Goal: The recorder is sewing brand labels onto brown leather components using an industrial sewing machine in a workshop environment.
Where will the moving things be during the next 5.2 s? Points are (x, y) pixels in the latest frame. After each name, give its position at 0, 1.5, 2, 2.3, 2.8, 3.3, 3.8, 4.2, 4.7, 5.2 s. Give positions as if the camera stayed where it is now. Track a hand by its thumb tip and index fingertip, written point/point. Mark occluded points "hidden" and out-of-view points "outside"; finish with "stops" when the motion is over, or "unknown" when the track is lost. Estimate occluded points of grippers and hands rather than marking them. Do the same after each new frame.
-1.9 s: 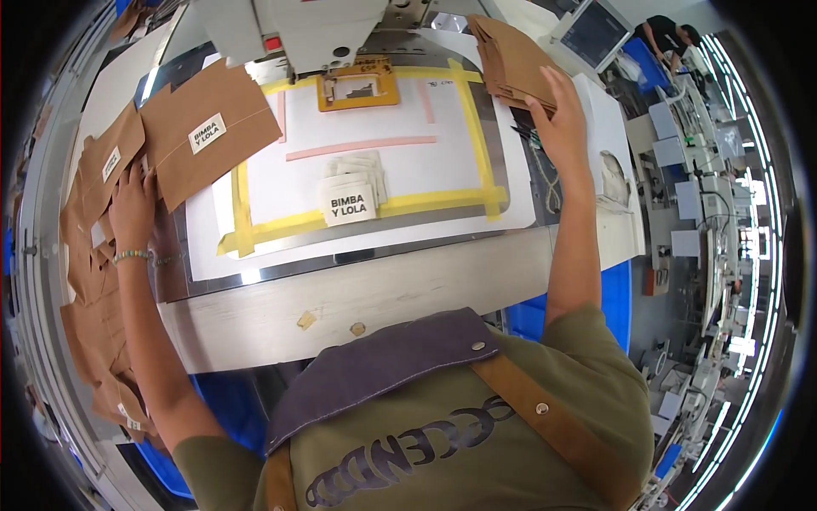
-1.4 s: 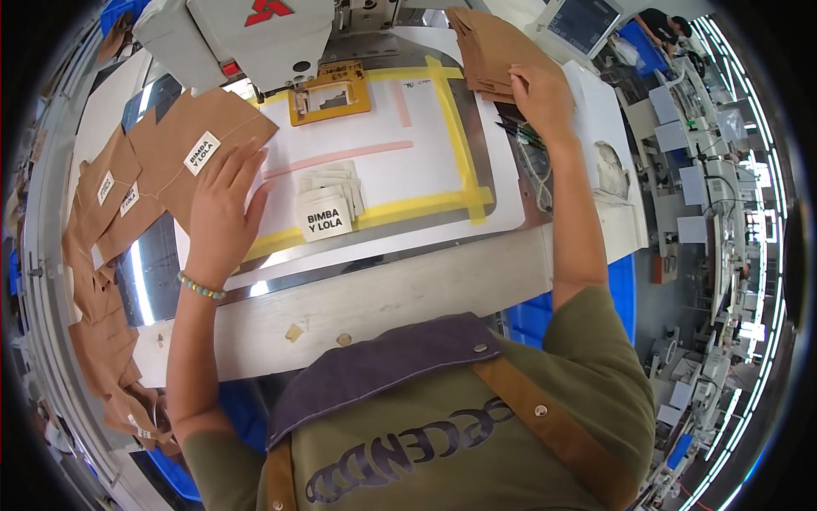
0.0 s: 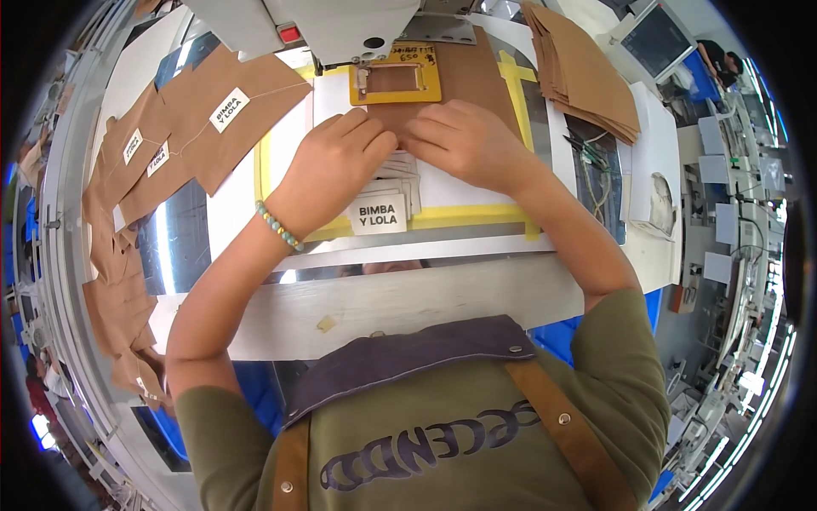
brown leather piece: (449, 89) (387, 101) stops
white BIMBA Y LOLA label: (378, 215) (378, 215) (378, 215) (378, 215) (378, 215) (378, 215) (390, 188) (392, 189) (396, 186) (408, 82)
stack of white labels: (384, 194) (384, 194) (384, 194) (384, 194) (384, 194) (384, 194) (399, 186) stops
left hand: (370, 158)/(381, 142) (319, 185)/(332, 147) (313, 180)/(319, 137) (321, 185)/(322, 139) (324, 184)/(323, 140) (363, 239)/(361, 154) (399, 213)/(400, 147) (391, 217)/(387, 146) (385, 210)/(384, 159) (353, 149)/(348, 102)
right hand: (429, 155)/(414, 146) (465, 176)/(468, 125) (465, 178)/(463, 124) (464, 183)/(457, 133) (471, 178)/(462, 136) (435, 216)/(426, 151) (429, 206)/(414, 160) (412, 214)/(406, 165) (414, 209)/(407, 160) (418, 100)/(420, 64)

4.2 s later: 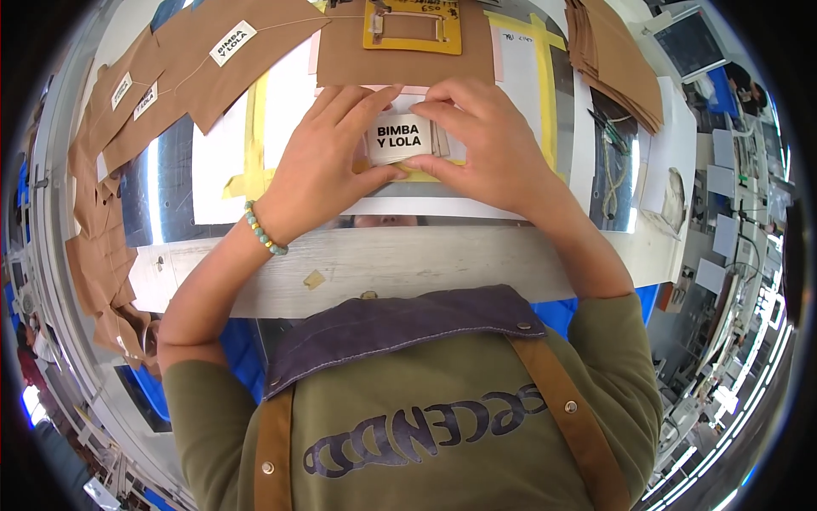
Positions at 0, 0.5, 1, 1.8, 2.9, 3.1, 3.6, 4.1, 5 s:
white BIMBA Y LOLA label: (398, 135) (403, 132) (426, 25) (408, 21) (405, 23) (407, 25) (407, 12) (371, 8) (371, 8)
left hand: (394, 168)/(396, 90) (387, 159)/(392, 103) (357, 91)/(357, 39) (384, 81)/(389, 31) (348, 67)/(356, 24) (347, 71)/(354, 26) (337, 68)/(345, 24) (333, 69)/(344, 23) (358, 67)/(371, 35)
right hand: (417, 166)/(415, 112) (421, 161)/(419, 106) (435, 48)/(441, 12) (433, 56)/(428, 22) (434, 53)/(394, 36) (434, 53)/(397, 38) (425, 40)/(395, 27) (461, 31)/(447, 10) (557, 4)/outside

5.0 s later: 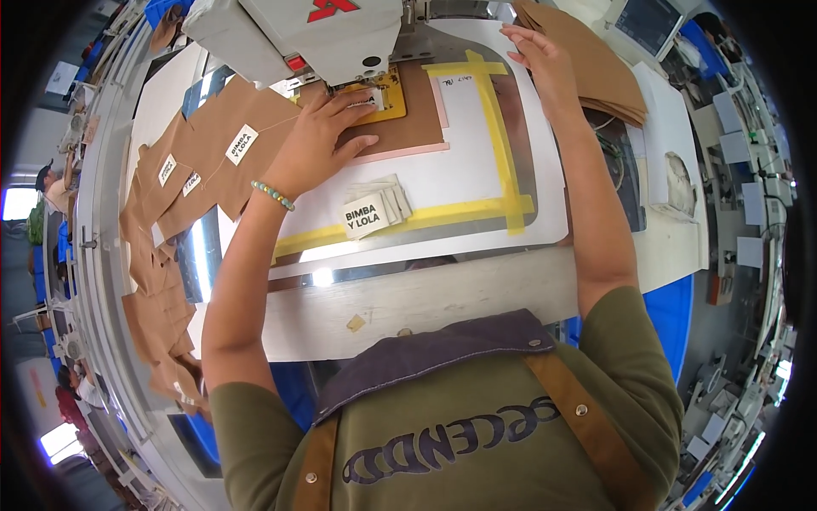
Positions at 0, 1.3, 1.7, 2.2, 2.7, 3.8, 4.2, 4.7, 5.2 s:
brown leather piece with label: (241, 144) (241, 144) (241, 144) (241, 144) (200, 164) stops
brown leather piece: (374, 115) (374, 115) (374, 115) (399, 108) (279, 135) (269, 130) stops
brown leather piece: hidden hidden hidden hidden (579, 60) (557, 60) (496, 94) (396, 102) (394, 100)
brown leather piece: hidden hidden hidden hidden hidden (585, 59) (564, 73) stops
white BIMBA Y LOLA label: (365, 100) (365, 100) (365, 100) (394, 98) (275, 143) (266, 131) stops
left hand: (366, 138)/(371, 109) (325, 136)/(319, 96) (314, 142)/(312, 101) (345, 132)/(347, 117) (237, 190)/(240, 173) (348, 152)/(353, 121) (443, 154)/(454, 129) (346, 155)/(360, 140) (356, 186)/(365, 140)
right hand: (515, 36)/(500, 31) (445, 99)/(433, 83) (430, 121)/(430, 94) (452, 141)/(470, 118) (499, 135)/(497, 119) (535, 86)/(528, 75) (473, 160)/(458, 148) (498, 147)/(492, 127) (464, 147)/(462, 103)

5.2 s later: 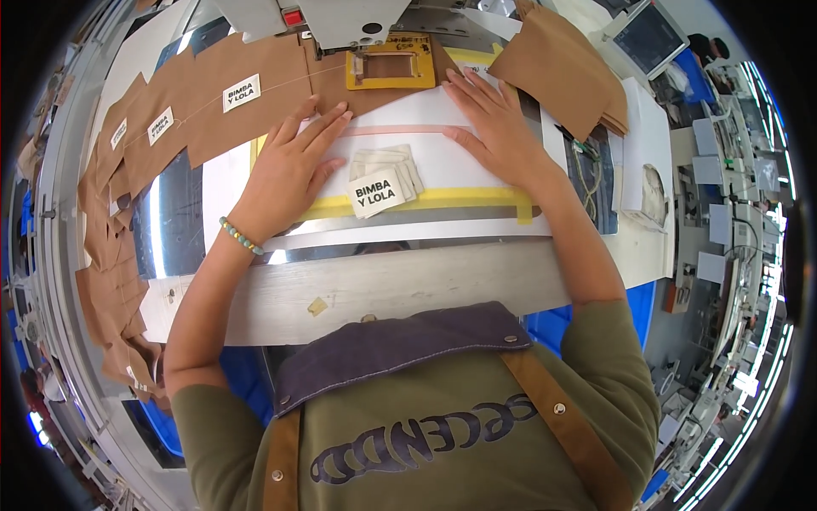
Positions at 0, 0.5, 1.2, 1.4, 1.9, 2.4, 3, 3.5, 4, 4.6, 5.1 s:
white BIMBA Y LOLA label: (375, 193) (375, 193) (375, 193) (375, 193) (375, 193) (375, 193) (386, 173) (384, 107) (382, 69) stops
left hand: (329, 159)/(346, 112) (314, 161)/(329, 117) (307, 152)/(320, 109) (308, 159)/(324, 116) (305, 163)/(328, 125) (334, 198)/(335, 139) (372, 200)/(368, 154) (350, 166)/(342, 110) (369, 129)/(375, 83) (363, 114)/(366, 77) (348, 118)/(352, 74)
right hand: (447, 131)/(451, 87) (464, 147)/(464, 105) (462, 154)/(454, 109) (461, 156)/(453, 113) (462, 161)/(451, 121) (437, 193)/(426, 149) (413, 198)/(405, 154) (401, 128)/(394, 95) (396, 84)/(397, 66) (412, 91)/(402, 75) (408, 89)/(378, 78)

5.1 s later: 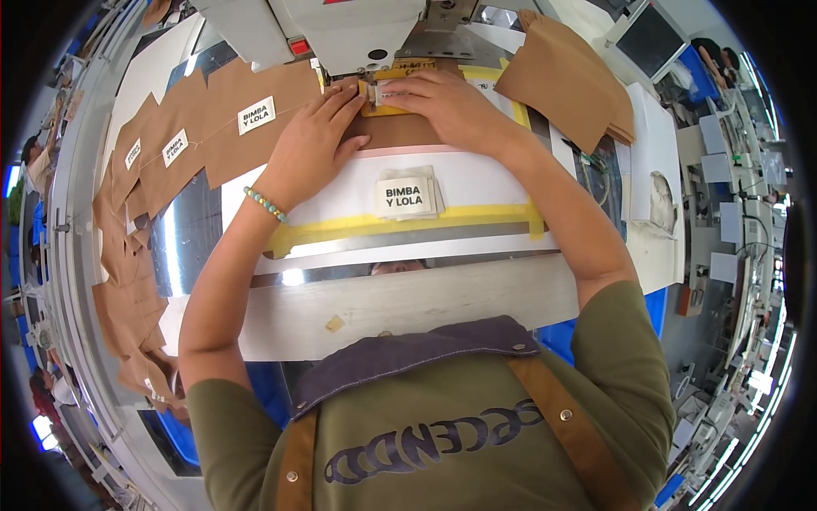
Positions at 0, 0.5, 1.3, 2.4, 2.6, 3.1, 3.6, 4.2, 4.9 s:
brown leather piece: (257, 116) (257, 116) (257, 116) (257, 116) (257, 116) (257, 116) (257, 116) (257, 116) (192, 117)
brown leather piece: (398, 114) (398, 114) (398, 114) (398, 114) (398, 114) (398, 114) (398, 114) (391, 101) (253, 114)
white BIMBA Y LOLA label: (396, 95) (398, 94) (357, 88) (357, 88) (357, 88) (357, 88) (357, 88) (385, 92) (247, 122)
left hand: (360, 139)/(362, 95) (348, 149)/(350, 107) (326, 149)/(331, 108) (354, 135)/(365, 102) (352, 136)/(364, 104) (352, 129)/(358, 91) (303, 133)/(300, 87) (330, 119)/(335, 105) (199, 165)/(204, 146)
right hand: (418, 109)/(388, 99) (423, 110)/(391, 100) (517, 81)/(498, 57) (544, 70)/(533, 60) (545, 70)/(534, 60) (539, 70)/(529, 62) (432, 119)/(428, 100) (435, 140)/(447, 117) (505, 115)/(500, 94)

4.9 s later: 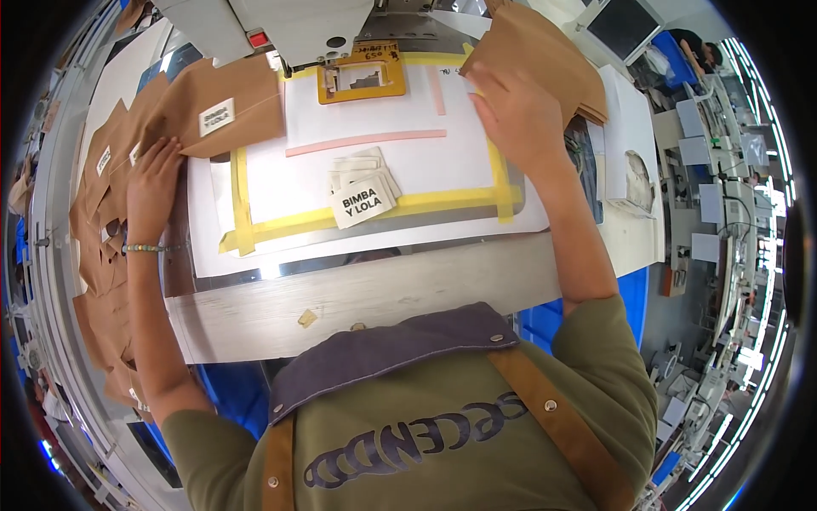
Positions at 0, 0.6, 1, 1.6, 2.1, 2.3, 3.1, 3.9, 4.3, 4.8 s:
brown leather piece: (530, 61) (425, 87) (359, 95) stops
left hand: (171, 164)/(176, 144) (360, 169)/(369, 132) (303, 158)/(311, 141) (311, 171)/(311, 128) unknown
right hand: (474, 99)/(469, 79) (414, 144)/(393, 132) (444, 122)/(422, 103) (431, 157)/(429, 111) (434, 166)/(435, 116) (431, 168)/(429, 117) (438, 160)/(429, 115) (575, 99)/(582, 79) (639, 185)/(642, 186) (483, 168)/(485, 141)

